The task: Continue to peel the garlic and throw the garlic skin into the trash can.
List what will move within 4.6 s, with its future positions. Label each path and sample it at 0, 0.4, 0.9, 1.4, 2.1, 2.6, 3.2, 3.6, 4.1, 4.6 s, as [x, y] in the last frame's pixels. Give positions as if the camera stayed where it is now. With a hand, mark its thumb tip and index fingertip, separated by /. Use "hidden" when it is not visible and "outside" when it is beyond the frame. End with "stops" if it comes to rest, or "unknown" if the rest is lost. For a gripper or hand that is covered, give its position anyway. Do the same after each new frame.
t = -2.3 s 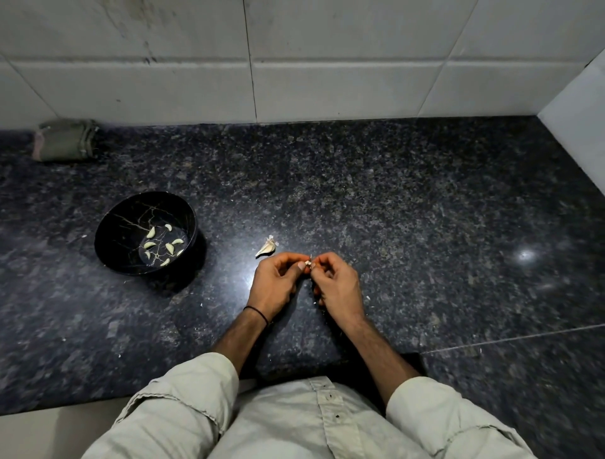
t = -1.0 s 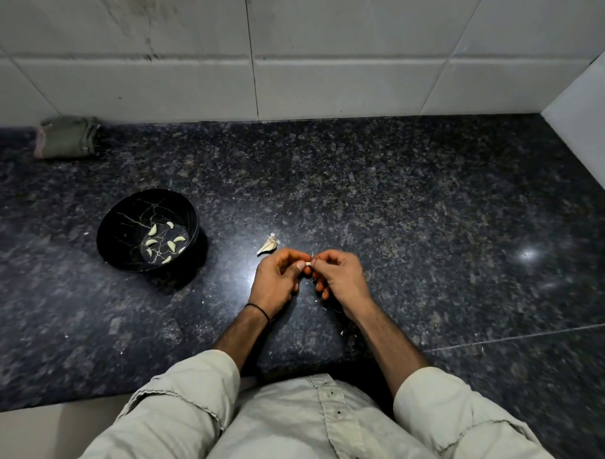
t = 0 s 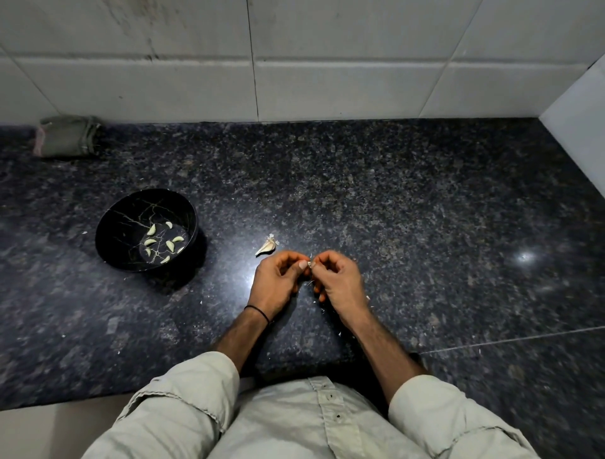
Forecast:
small garlic clove: [308, 263] [309, 263] [308, 262] [300, 258] [267, 262] [243, 265] stops
garlic skin scraps: hidden hidden hidden [311, 267] [298, 272] [311, 273] [311, 273] [311, 273] [339, 282] hidden
left hand: [303, 263]/[309, 262] [303, 260]/[307, 260] [303, 261]/[304, 261] [294, 262]/[301, 255] [251, 269]/[258, 263] [242, 286]/[257, 278] [285, 304]/[290, 303] [285, 305]/[291, 303] [287, 303]/[292, 303] [290, 302]/[296, 299]
right hand: [310, 264]/[312, 271] [311, 265]/[312, 271] [309, 266]/[312, 272] [319, 266]/[317, 274] [306, 268]/[304, 267] [308, 254]/[300, 242] [340, 323]/[323, 307] [333, 284]/[325, 282] [347, 306]/[324, 293] [357, 310]/[346, 306]

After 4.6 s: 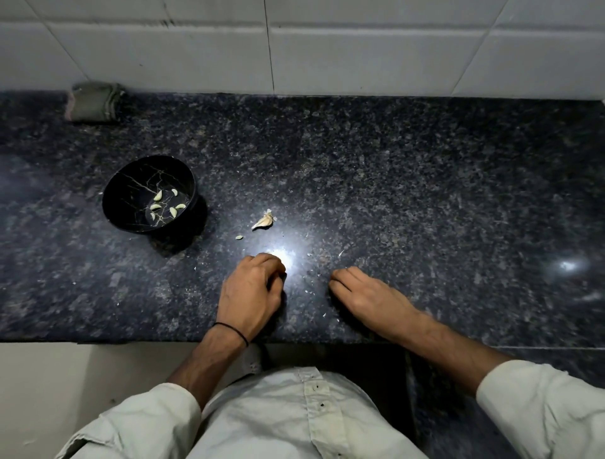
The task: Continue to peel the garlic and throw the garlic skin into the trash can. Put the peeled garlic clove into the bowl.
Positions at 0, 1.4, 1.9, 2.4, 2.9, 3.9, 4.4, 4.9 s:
garlic skin scraps: hidden [444, 278] outside outside hidden hidden hidden hidden
left hand: [277, 278]/[284, 276] [364, 264]/[368, 269] outside outside outside outside outside [304, 303]/[320, 305]
right hand: [344, 294]/[335, 288] [418, 284]/[420, 277] outside outside outside outside outside [362, 329]/[358, 325]

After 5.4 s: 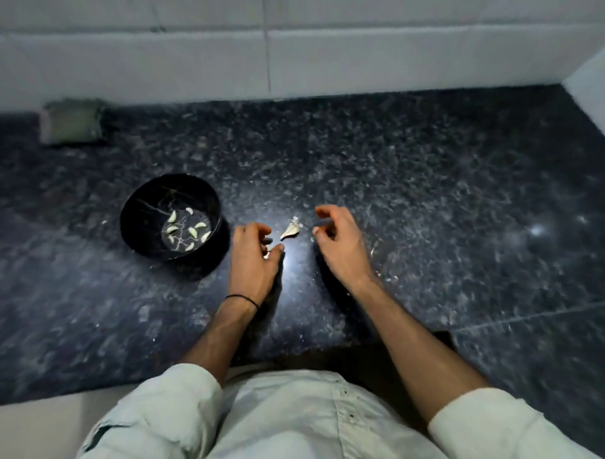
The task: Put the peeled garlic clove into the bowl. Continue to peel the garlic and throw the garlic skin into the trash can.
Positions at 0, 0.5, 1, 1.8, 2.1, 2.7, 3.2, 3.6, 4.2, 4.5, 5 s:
garlic bulb piece with stem: [291, 229] [296, 229] [296, 227] [296, 224] [308, 236] [318, 246] [317, 236] [316, 235] [307, 216] [314, 219] [321, 227]
left hand: [277, 249]/[270, 236] [270, 244]/[271, 244] [194, 195]/[197, 194] [301, 219]/[301, 216] [305, 236]/[309, 228] [315, 245]/[322, 236] [316, 235]/[319, 230] [318, 236]/[321, 231] [314, 216]/[312, 214] [314, 221]/[306, 207] [330, 243]/[334, 237]
right hand: [319, 232]/[315, 214] [299, 232]/[294, 222] [298, 232]/[294, 224] [303, 229]/[298, 224] [313, 238]/[309, 240] [321, 246]/[315, 249] [321, 231]/[325, 239] [333, 229]/[330, 237] [336, 235]/[335, 234] [337, 233]/[336, 236] [337, 239]/[333, 243]

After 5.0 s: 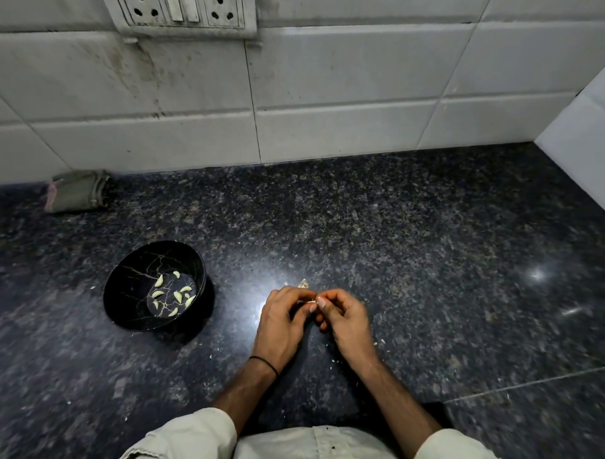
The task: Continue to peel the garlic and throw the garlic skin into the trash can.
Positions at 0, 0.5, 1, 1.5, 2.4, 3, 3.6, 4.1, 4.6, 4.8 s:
left hand: [312, 305]/[315, 299] [310, 307]/[314, 301] [310, 310]/[312, 306] [308, 306]/[312, 303] [307, 309]/[313, 301] [301, 310]/[312, 306] [296, 305]/[310, 301] [301, 310]/[309, 299] [306, 309]/[310, 312] [306, 309]/[311, 312]

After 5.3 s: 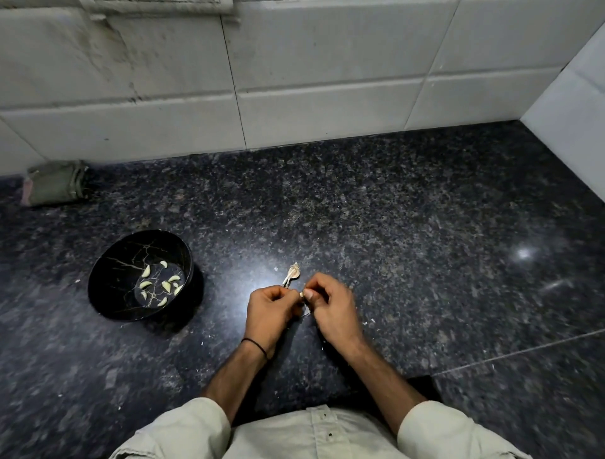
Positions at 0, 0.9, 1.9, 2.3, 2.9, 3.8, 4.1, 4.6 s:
slender garlic clove: [302, 294] [300, 286] [300, 289] [304, 292] [311, 292] [311, 286] [309, 285] [304, 290]
left hand: [300, 297]/[302, 307] [300, 289]/[293, 299] [302, 293]/[302, 301] [303, 294]/[304, 300] [304, 291]/[308, 290] [309, 291]/[303, 292] stops
right hand: [308, 293]/[308, 298] [305, 279]/[301, 290] [306, 286]/[301, 282] [308, 286]/[308, 291] [323, 287]/[311, 279] [318, 285]/[316, 283] [317, 285]/[315, 285] [308, 286]/[310, 292]

